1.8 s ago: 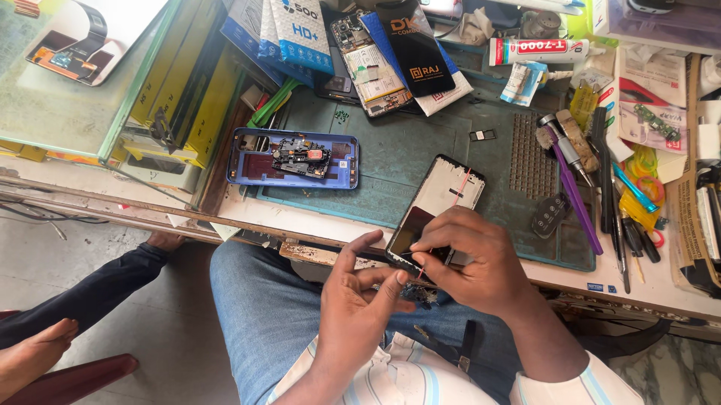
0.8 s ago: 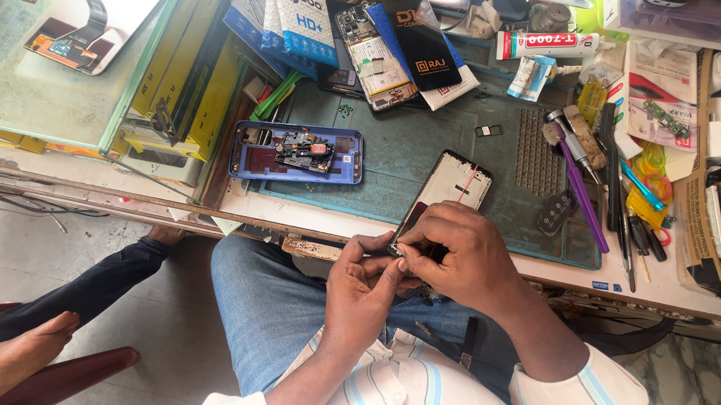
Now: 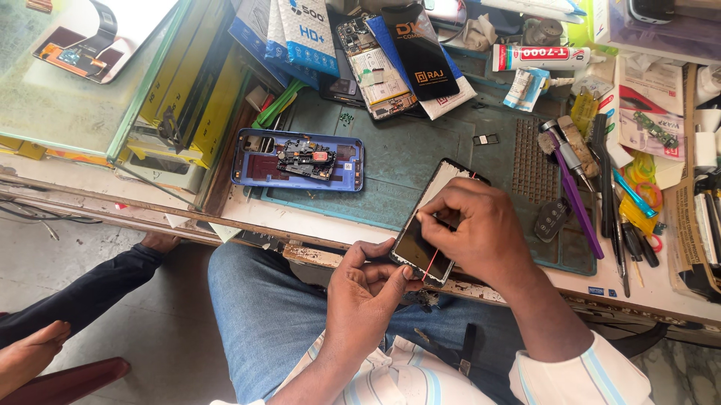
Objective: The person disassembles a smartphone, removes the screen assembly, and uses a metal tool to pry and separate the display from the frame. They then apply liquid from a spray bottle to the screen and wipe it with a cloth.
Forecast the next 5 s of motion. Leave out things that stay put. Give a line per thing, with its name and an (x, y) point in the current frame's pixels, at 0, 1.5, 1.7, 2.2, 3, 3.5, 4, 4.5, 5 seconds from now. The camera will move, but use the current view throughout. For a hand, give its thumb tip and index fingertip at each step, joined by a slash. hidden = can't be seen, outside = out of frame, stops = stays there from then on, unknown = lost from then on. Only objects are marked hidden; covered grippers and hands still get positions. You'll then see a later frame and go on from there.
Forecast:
small metal pin tool: (435, 215) hidden hidden hidden hidden (448, 195) hidden hidden hidden
right hand: (424, 218)/(427, 211) (450, 173)/(454, 169) (437, 185)/(440, 182) (440, 205)/(443, 200) (422, 224)/(426, 219) (436, 197)/(441, 193) (443, 173)/(449, 169) (428, 233)/(432, 225) (415, 239)/(419, 233)

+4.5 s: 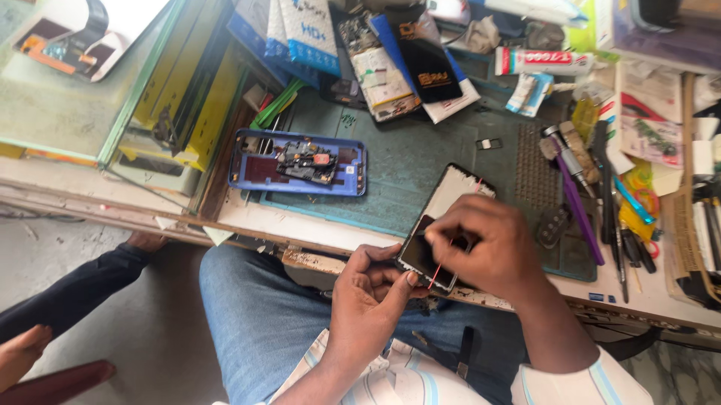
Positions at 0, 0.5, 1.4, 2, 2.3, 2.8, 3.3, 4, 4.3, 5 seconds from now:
small metal pin tool: hidden hidden (445, 212) (442, 218) (441, 222) hidden hidden (514, 202) stops
left hand: (411, 273)/(402, 249) (412, 275)/(400, 251) (409, 275)/(399, 252) (411, 275)/(402, 254) (410, 275)/(401, 255) (411, 274)/(399, 243) (420, 291)/(388, 224) (417, 280)/(389, 211) (420, 288)/(390, 214) (423, 285)/(388, 209)
right hand: (432, 240)/(436, 232) (419, 247)/(423, 240) (436, 214)/(443, 211) (429, 227)/(435, 224) (430, 225)/(435, 222) (456, 211)/(454, 201) (532, 197)/(534, 184) (717, 241)/outside (666, 261)/(673, 241) (621, 239)/(633, 231)

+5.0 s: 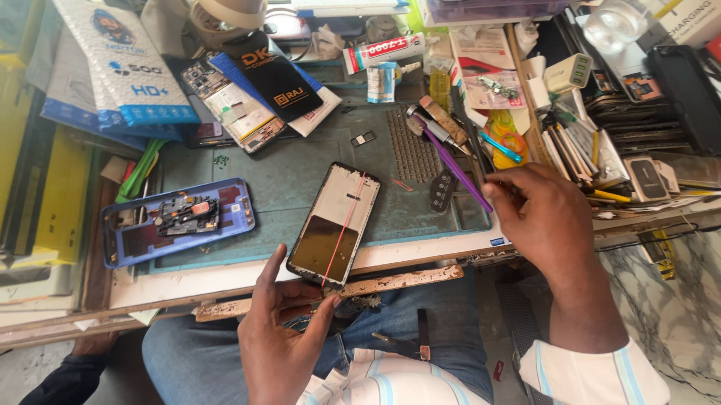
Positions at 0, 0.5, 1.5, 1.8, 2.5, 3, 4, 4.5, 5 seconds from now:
phone screen assembly with red rubber band: (333, 225) (332, 229) (314, 245) stops
left hand: (331, 299)/(275, 240) (327, 302)/(275, 247) (268, 335)/(248, 305) (286, 344)/(268, 313) (293, 337)/(279, 310) (287, 326)/(276, 302) (109, 300)/(102, 304) (90, 316)/(84, 323) (99, 319)/(94, 325)
right hand: (485, 192)/(493, 181) (455, 175)/(468, 159) (332, 271)/(328, 253) (327, 276)/(322, 256) (366, 248)/(365, 236) (371, 238)/(369, 231) (364, 245)/(365, 236) (295, 256)/(294, 228) (225, 255)/(180, 169)

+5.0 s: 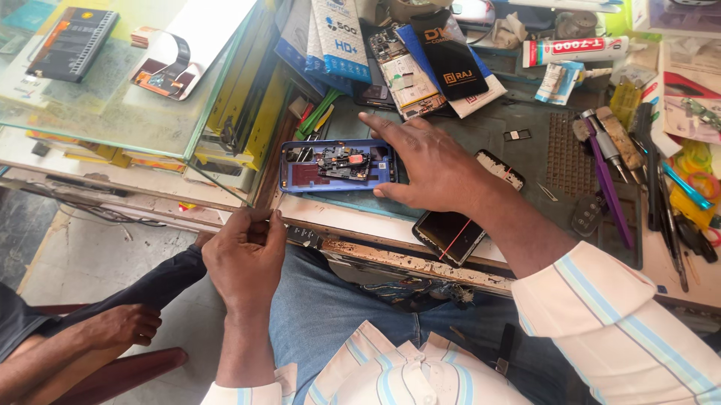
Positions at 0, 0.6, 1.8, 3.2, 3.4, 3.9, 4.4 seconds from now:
blue phone housing with circuit board: (338, 165) (342, 150) (333, 156) stops
silver metal tweezers: hidden (278, 219) (479, 222) (477, 223) (480, 218) (490, 209) (491, 210)
left hand: (276, 213)/(270, 217) (250, 264)/(243, 267) (450, 271)/(408, 223) (454, 269)/(413, 231) stops
right hand: (377, 197)/(368, 111) (375, 190)/(377, 119) (454, 222)/(450, 199) (440, 232)/(443, 220) (441, 229)/(444, 218) (446, 214)/(453, 207) (446, 211)/(456, 205)

